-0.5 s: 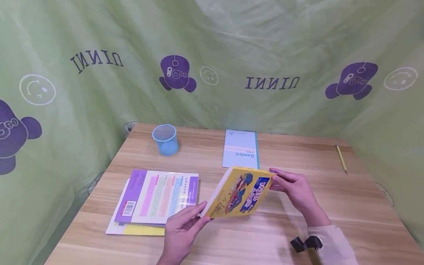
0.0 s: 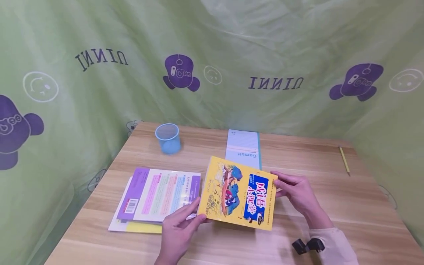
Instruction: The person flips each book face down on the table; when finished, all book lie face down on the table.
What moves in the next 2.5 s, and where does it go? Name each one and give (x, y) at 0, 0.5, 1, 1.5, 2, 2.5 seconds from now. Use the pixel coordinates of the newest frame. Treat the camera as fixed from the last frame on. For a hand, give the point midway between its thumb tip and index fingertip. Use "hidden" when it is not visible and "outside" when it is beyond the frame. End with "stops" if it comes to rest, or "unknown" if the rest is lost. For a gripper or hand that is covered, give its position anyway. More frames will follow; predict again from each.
yellow illustrated book: (239, 193) (234, 195) (228, 194) (209, 191) (181, 191) (168, 192)
left hand: (202, 209) (196, 207) (190, 207) (172, 203) (146, 201) (132, 205)
right hand: (272, 177) (270, 177) (264, 176) (243, 174) (215, 172) (202, 174)

